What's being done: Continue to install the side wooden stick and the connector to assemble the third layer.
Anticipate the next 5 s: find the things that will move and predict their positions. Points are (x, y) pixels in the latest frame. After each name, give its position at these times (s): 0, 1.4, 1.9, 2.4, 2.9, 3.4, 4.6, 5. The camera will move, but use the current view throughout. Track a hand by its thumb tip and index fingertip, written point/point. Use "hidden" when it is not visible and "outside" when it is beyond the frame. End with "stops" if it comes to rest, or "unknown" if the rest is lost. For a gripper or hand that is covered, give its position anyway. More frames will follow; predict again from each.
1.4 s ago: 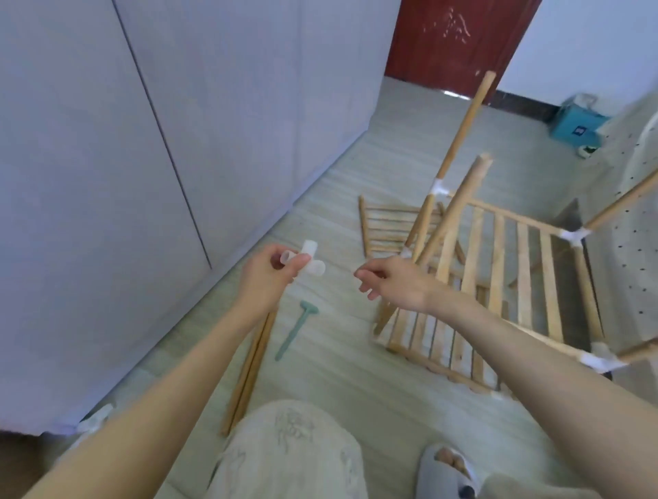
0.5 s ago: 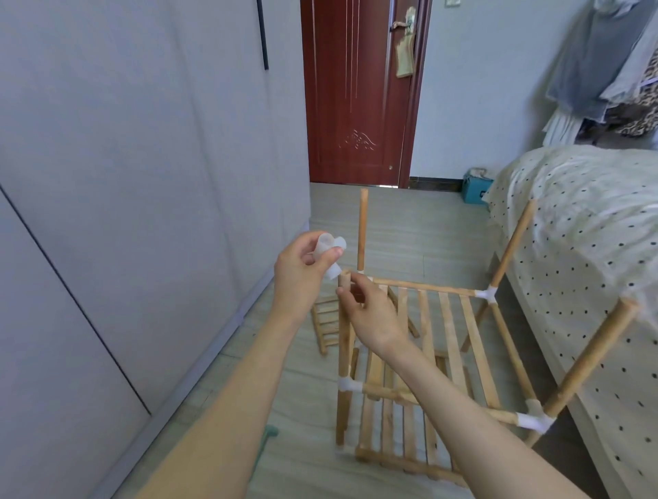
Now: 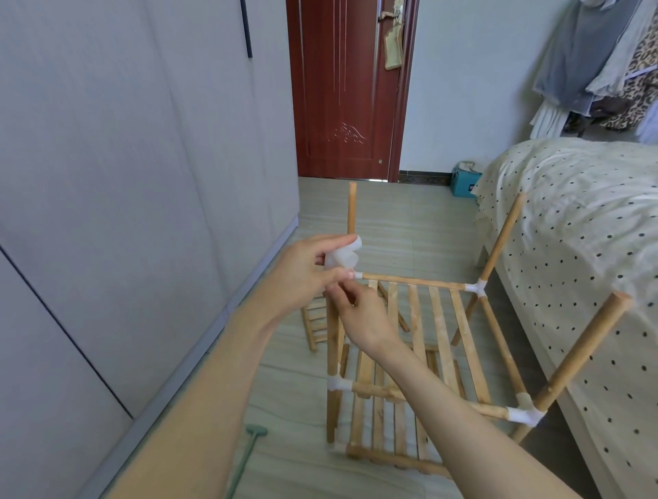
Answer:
round wooden stick: outside outside outside outside outside (209, 365) (494, 292) (498, 289)
left hand: (352, 270)/(362, 234) (329, 268)/(339, 249) (278, 318)/(287, 288) outside outside (227, 389)/(226, 375) (336, 242)/(344, 246) (333, 241)/(354, 256)
right hand: (330, 279)/(321, 295) (328, 294)/(315, 294) (282, 401)/(293, 391) outside/(285, 486) outside/(281, 488) (223, 348)/(227, 350) (428, 277)/(430, 268) (425, 274)/(431, 269)

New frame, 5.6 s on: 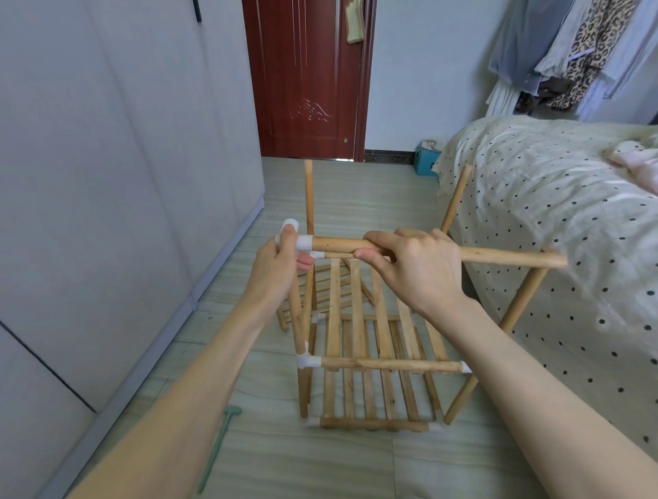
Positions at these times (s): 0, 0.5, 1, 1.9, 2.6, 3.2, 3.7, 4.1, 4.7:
white plastic corner connector: hidden hidden hidden hidden outside outside (181, 362) (325, 269) (480, 235)
round wooden stick: (437, 252) (428, 241) (429, 240) (415, 236) stops
left hand: (285, 221)/(308, 240) (284, 222)/(307, 245) (292, 223)/(309, 242) (151, 400)/(165, 393) outside outside (188, 364)/(163, 315) (322, 275)/(317, 229) (458, 210)/(460, 178)
right hand: (356, 245)/(365, 241) (354, 237)/(356, 223) (361, 235)/(362, 228) (209, 400)/(201, 381) outside outside (209, 339)/(205, 344) (334, 267)/(330, 242) (468, 245)/(462, 240)

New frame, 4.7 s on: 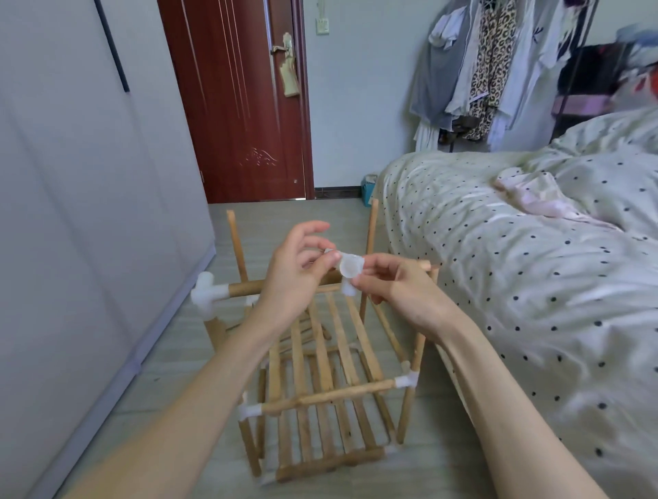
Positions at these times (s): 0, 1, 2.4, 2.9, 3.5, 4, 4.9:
white plastic corner connector: (350, 271) (414, 269) (385, 268) (388, 268) (393, 279) (385, 280) (410, 284)
round wooden stick: (327, 278) (283, 280) (262, 288) (261, 287) (263, 294) (255, 297) (281, 293)
left hand: (336, 250)/(332, 222) (283, 289)/(299, 273) (295, 284)/(305, 259) (388, 256)/(385, 246) (383, 271)/(396, 252) (369, 289)/(355, 278) (392, 280)/(376, 281)
right hand: (348, 279)/(344, 275) (413, 278)/(409, 250) (380, 284)/(397, 245) (384, 301)/(380, 304) (384, 309)/(378, 296) (395, 264)/(369, 292) (406, 254)/(391, 268)

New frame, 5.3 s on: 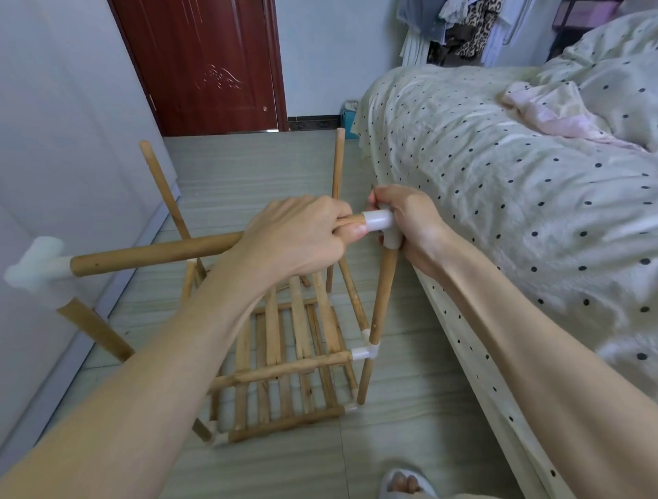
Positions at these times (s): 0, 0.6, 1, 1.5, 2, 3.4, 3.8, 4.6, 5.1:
white plastic corner connector: (41, 272) (41, 272) (41, 272) (53, 278) (279, 286) (416, 186) stops
white plastic corner connector: (385, 223) (375, 222) (377, 211) (315, 113) stops
round wooden stick: (221, 244) (227, 240) (235, 240) (262, 236) (358, 207) (366, 142) stops
wooden shelf rack: (278, 327) (278, 327) (263, 326) (260, 325) (279, 328) (296, 296) (299, 287) stops
left hand: (364, 218)/(343, 235) (363, 215)/(343, 207) (272, 236)/(278, 213) (73, 280)/(96, 251) (237, 301)/(252, 239) (147, 252)/(150, 242) (127, 292)/(134, 246) outside outside
right hand: (373, 197)/(371, 206) (370, 195)/(367, 202) (367, 193)/(367, 187) (229, 239)/(244, 235) (353, 209)/(356, 205) (385, 224)/(417, 198) (247, 342)/(251, 347) outside outside

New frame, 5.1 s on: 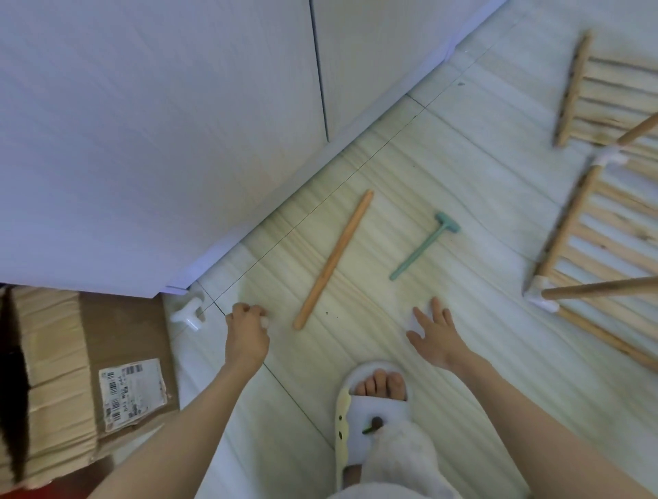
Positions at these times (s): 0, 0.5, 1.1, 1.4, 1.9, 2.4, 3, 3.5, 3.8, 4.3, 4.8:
white plastic corner connector: (262, 322) (457, 197) hidden hidden hidden hidden hidden hidden hidden hidden hidden
left hand: (257, 328)/(260, 307) (459, 204)/(455, 181) unknown
right hand: (407, 328)/(416, 303) (530, 244)/(509, 234) unknown

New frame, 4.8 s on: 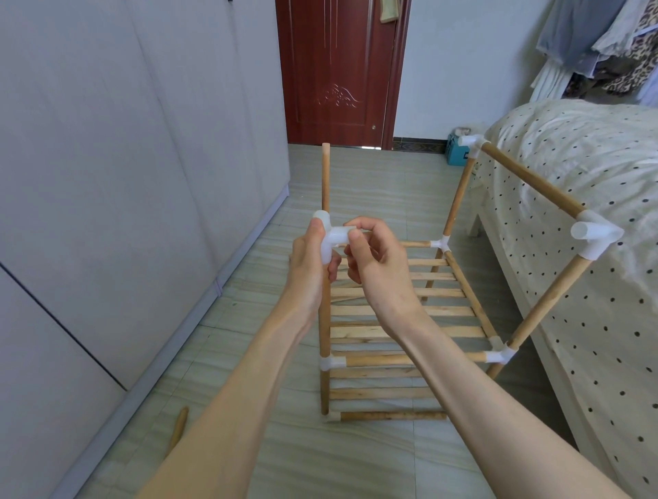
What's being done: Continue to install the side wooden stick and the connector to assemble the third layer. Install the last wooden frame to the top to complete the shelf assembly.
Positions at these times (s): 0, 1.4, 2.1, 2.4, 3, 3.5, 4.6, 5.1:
white plastic corner connector: (330, 235) (493, 288) (487, 277) (356, 222) stops
wooden shelf rack: (401, 303) (421, 318) (423, 319) (416, 318) (412, 296) (425, 299) stops
slatted wooden panel: (341, 283) (341, 283) (341, 283) (341, 283) (341, 283) (341, 283) (269, 246) (210, 200)
left hand: (322, 216)/(344, 240) (480, 258)/(504, 262) (465, 250)/(494, 260) (369, 297)/(382, 293) (298, 353)/(303, 335) (241, 359)/(240, 343) (240, 365)/(233, 349) (171, 235)/(182, 234)
right hand: (350, 232)/(341, 226) (519, 251)/(515, 276) (525, 270)/(511, 265) (495, 317)/(476, 324) (344, 278)/(351, 291) (290, 318)/(298, 311) (256, 250)/(262, 253) (197, 231)/(208, 232)

